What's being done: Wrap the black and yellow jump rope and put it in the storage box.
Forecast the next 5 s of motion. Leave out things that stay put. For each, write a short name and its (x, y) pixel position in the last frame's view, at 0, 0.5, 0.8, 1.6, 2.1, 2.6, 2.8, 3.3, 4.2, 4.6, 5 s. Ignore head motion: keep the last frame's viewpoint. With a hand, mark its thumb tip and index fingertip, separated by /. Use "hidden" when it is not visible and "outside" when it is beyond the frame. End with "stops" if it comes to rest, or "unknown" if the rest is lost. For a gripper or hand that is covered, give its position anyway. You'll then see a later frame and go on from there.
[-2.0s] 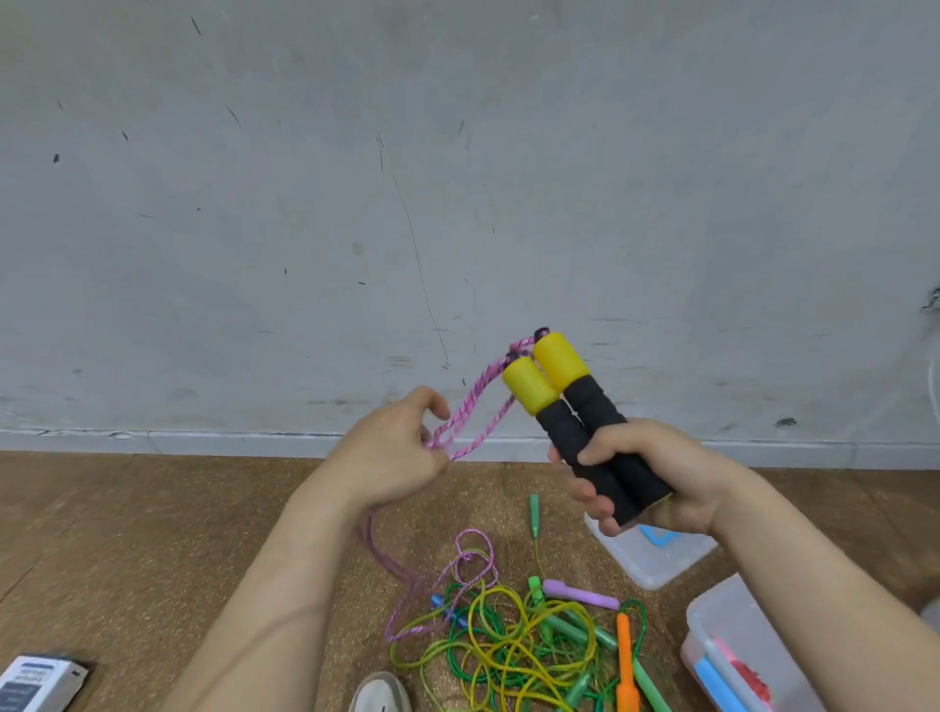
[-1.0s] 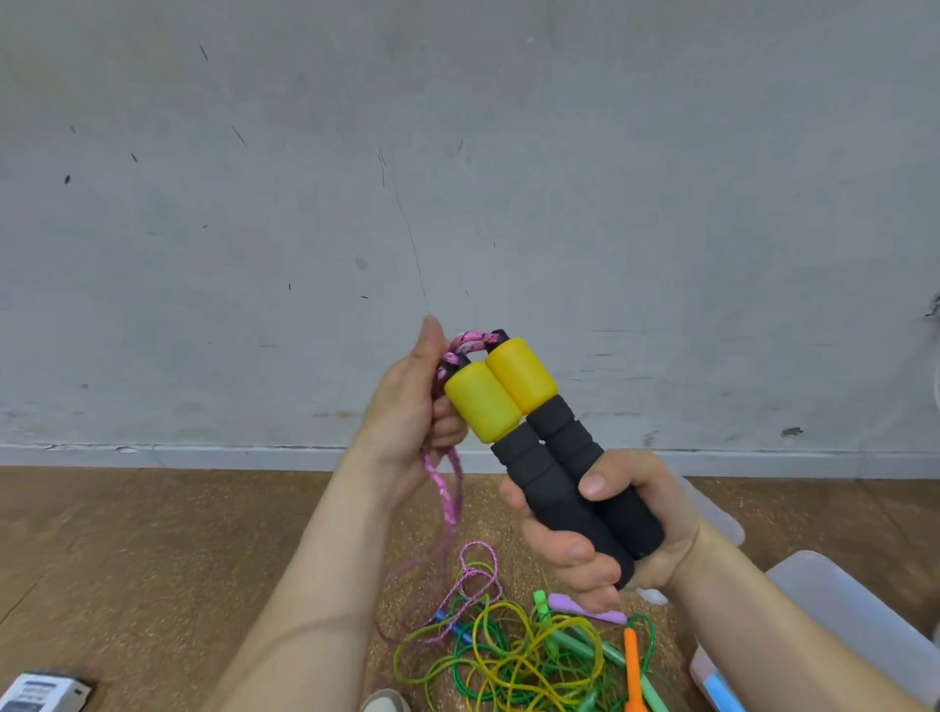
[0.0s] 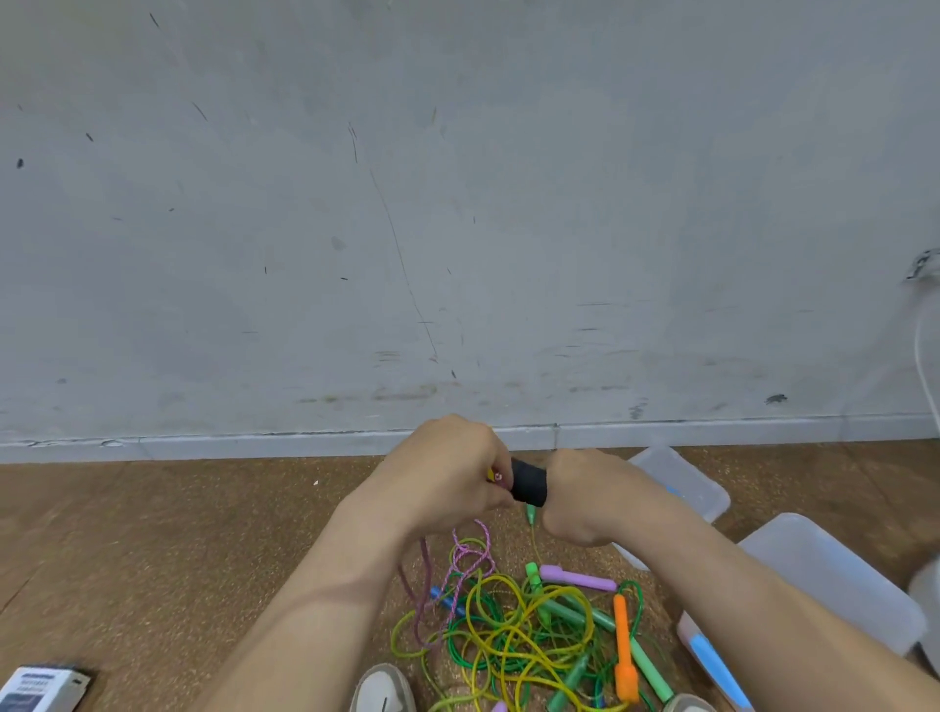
black and yellow jump rope with pink cord: (526, 482) (484, 489) (499, 423) (505, 468) (485, 538) (543, 378) (542, 383) (504, 401) (455, 525) (479, 505) (478, 445)
left hand: (518, 484)/(518, 478) (473, 371)/(480, 420) (472, 412)/(468, 425) (473, 462)/(471, 463) (484, 459)/(467, 483) (503, 413)/(497, 432) (496, 429)/(497, 430) (510, 428)/(488, 455) (443, 472)/(444, 474) (427, 480)/(438, 467) (432, 476)/(448, 477)
right hand: (554, 504)/(555, 499) (540, 554)/(544, 533) (516, 502)/(514, 499) (537, 491)/(547, 493) (551, 582)/(551, 551) (540, 451)/(515, 440) (541, 446)/(529, 438) (524, 432)/(546, 409) (504, 530)/(430, 437) (511, 521)/(436, 452) (488, 509)/(452, 427)

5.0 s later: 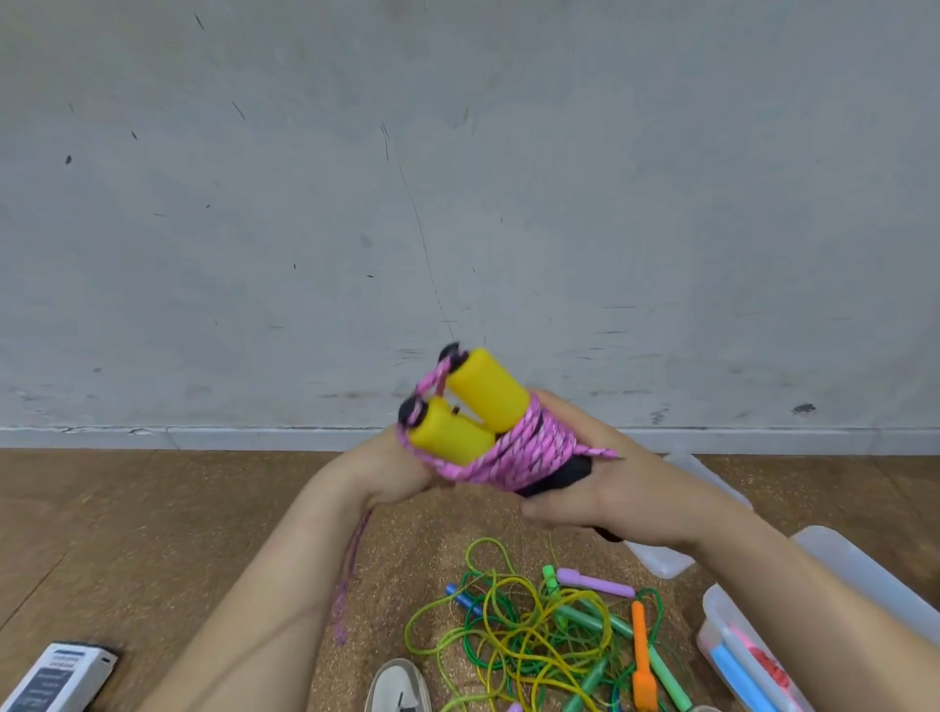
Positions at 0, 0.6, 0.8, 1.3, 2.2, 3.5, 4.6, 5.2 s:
black and yellow jump rope with pink cord: (511, 442) (553, 394) (543, 388) (551, 462) (503, 527) (535, 494) (557, 390) (534, 437)
left hand: (461, 471)/(479, 472) (526, 434)/(533, 441) (520, 428)/(521, 434) (545, 455)/(544, 452) (541, 484)/(529, 483) (555, 469)/(546, 451) (518, 452)/(507, 471) (496, 418)/(487, 408)
right hand: (523, 505)/(488, 422) (529, 448)/(528, 445) (548, 461)/(521, 429) (548, 493)/(544, 478) (581, 535)/(492, 442) (564, 497)/(520, 472) (580, 440)/(565, 382) (579, 470)/(548, 417)

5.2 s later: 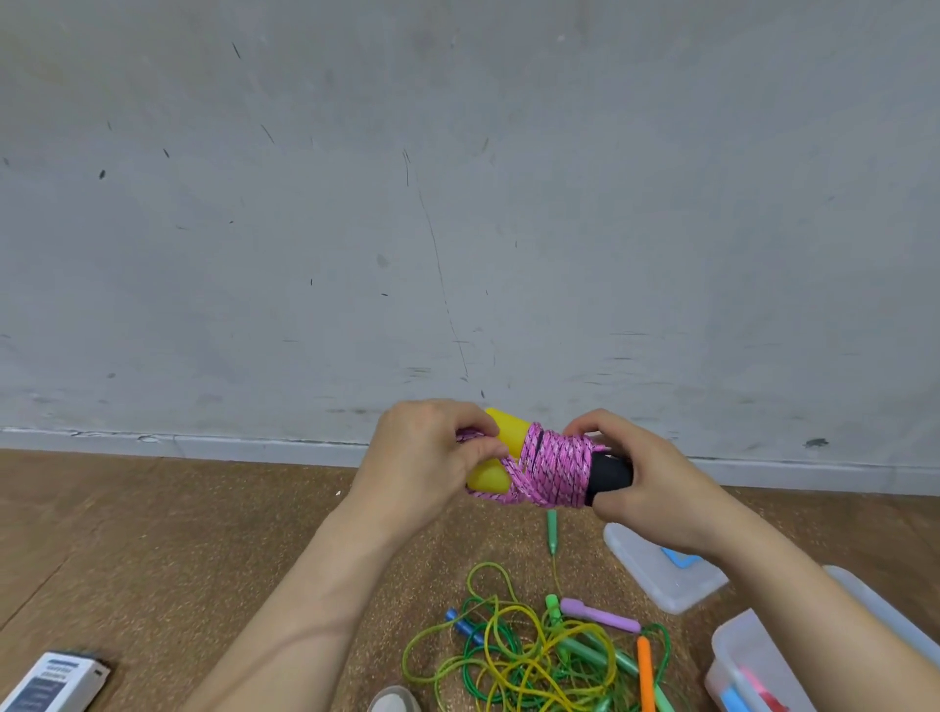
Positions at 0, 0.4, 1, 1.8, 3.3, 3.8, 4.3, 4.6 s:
black and yellow jump rope with pink cord: (546, 465) (543, 456) (568, 513) (572, 509) (615, 539) (608, 527) stops
left hand: (509, 444)/(500, 433) (505, 425)/(475, 414) (552, 458)/(511, 451) (501, 444)/(491, 455) (557, 476)/(556, 461) (531, 467)/(533, 459) (548, 447)/(549, 444) (531, 452)/(538, 445)
right hand: (591, 500)/(561, 445) (589, 511)/(555, 445) (512, 475)/(513, 460) (527, 472)/(527, 451) (549, 492)/(530, 489) (540, 484)/(533, 477) (544, 472)/(535, 469) (546, 473)/(535, 470)

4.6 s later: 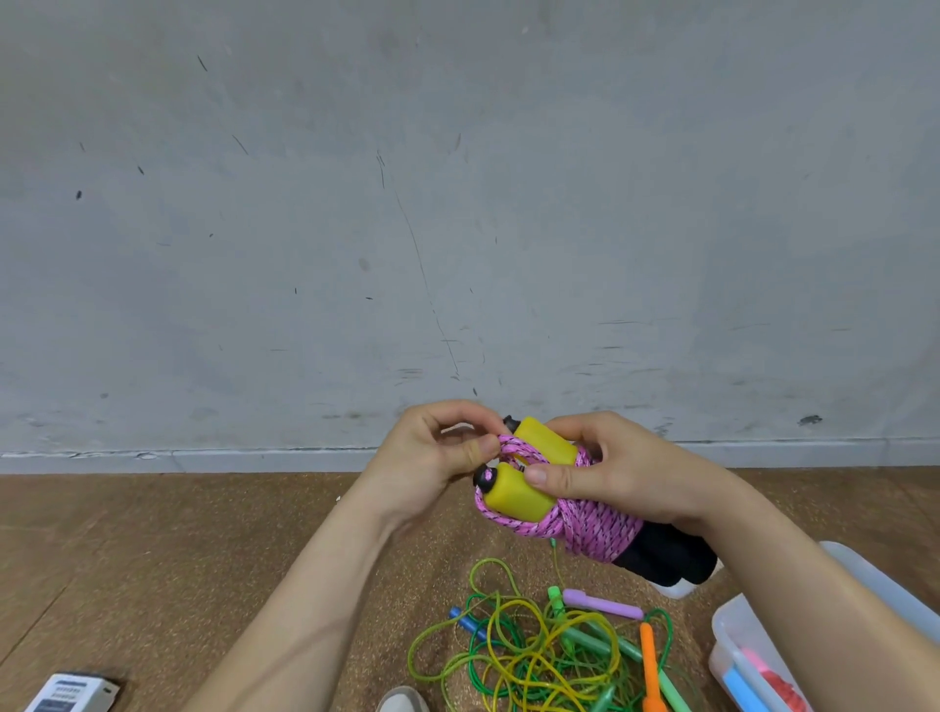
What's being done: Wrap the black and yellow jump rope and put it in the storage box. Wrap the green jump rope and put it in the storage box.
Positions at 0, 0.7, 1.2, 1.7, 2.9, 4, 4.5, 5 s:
black and yellow jump rope with pink cord: (587, 514) (590, 507) (594, 489) (569, 479) (591, 465) (830, 649) (814, 620) (788, 630)
left hand: (506, 447)/(512, 439) (533, 443)/(558, 430) (544, 470)/(543, 440) (521, 475)/(526, 482) (572, 436)/(599, 466) (815, 666)/(837, 635) (808, 646)/(821, 636) (688, 603)/(707, 614)
right hand: (519, 467)/(512, 465) (534, 463)/(518, 431) (571, 390)/(521, 432) (542, 392)/(543, 441) (553, 538)/(556, 492) (853, 663)/(846, 636) (802, 644)/(822, 654) (731, 573)/(716, 555)

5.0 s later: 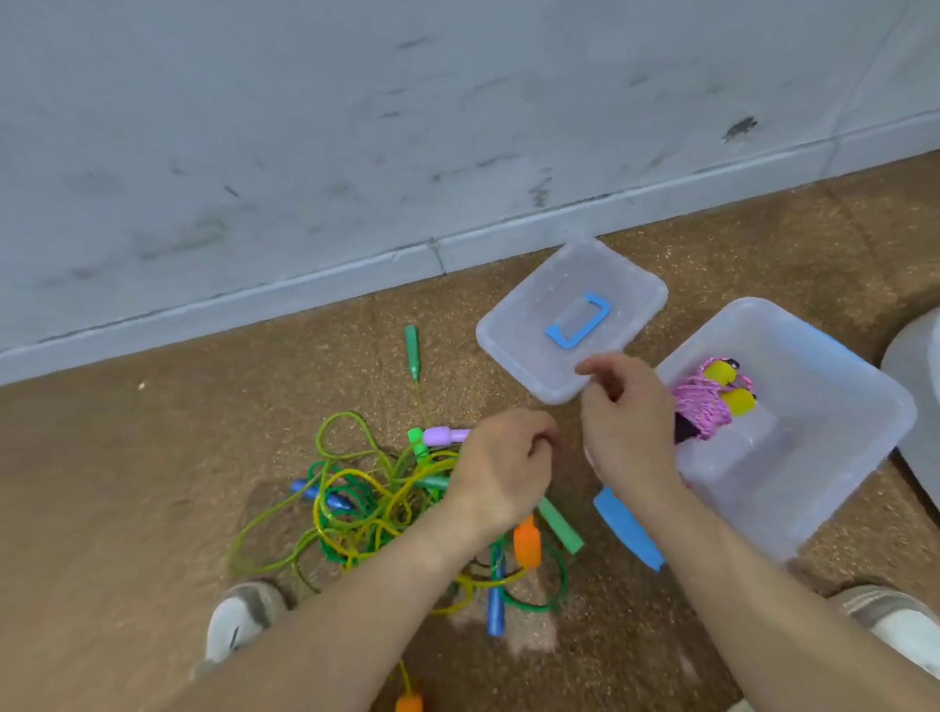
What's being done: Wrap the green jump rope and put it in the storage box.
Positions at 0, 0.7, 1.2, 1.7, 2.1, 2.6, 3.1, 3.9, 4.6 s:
green jump rope with translucent green handles: (435, 482) (425, 569) (40, 374) (17, 476) outside outside outside hidden outside
tangled bunch of multicolored jump ropes: (389, 511) (394, 560) outside outside outside outside outside outside outside
left hand: (535, 442)/(561, 449) (408, 566)/(403, 546) outside outside outside unknown
right hand: (597, 385)/(577, 366) (359, 522)/(372, 537) outside unknown

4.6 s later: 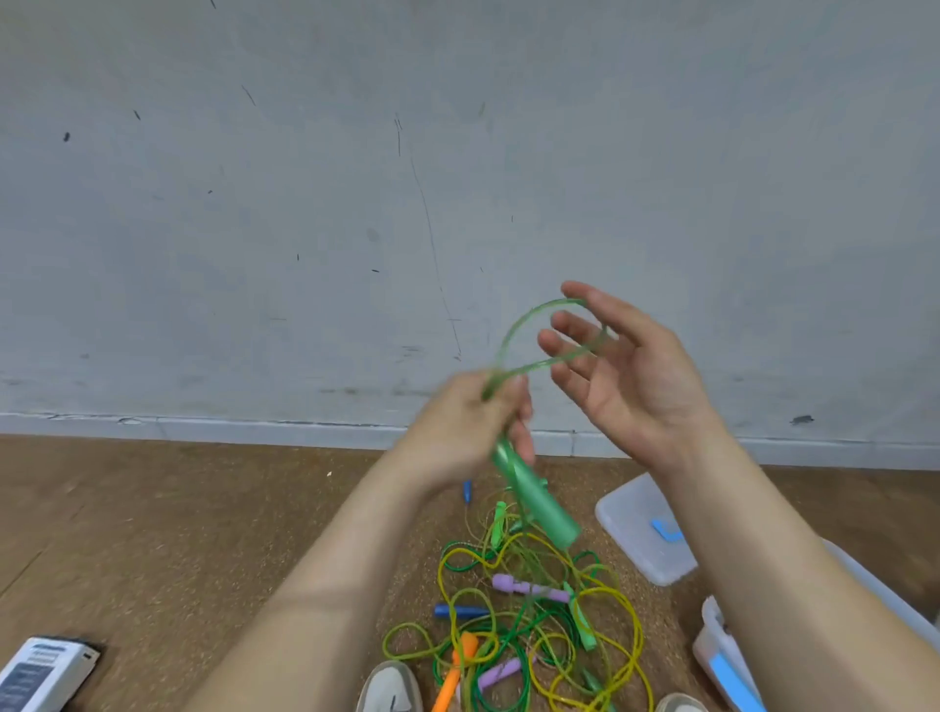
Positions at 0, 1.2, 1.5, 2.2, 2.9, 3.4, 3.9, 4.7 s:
green jump rope with translucent green handles: (517, 433) (530, 476) (517, 412) (446, 428) (321, 373) (424, 441) (479, 467) (526, 498)
left hand: (525, 370)/(530, 412) (593, 487)/(596, 448) (553, 357)/(545, 419) (494, 408)/(526, 431) (297, 281)/(314, 326) (475, 401)/(473, 415) (395, 375)/(403, 405) (524, 415)/(517, 487)
right hand: (578, 295)/(558, 288) (580, 280)/(572, 277) (618, 314)/(591, 289) (486, 266)/(473, 279) (469, 597)/(475, 635) (424, 472)/(441, 465) (515, 485)/(524, 496) (490, 484)/(485, 452)

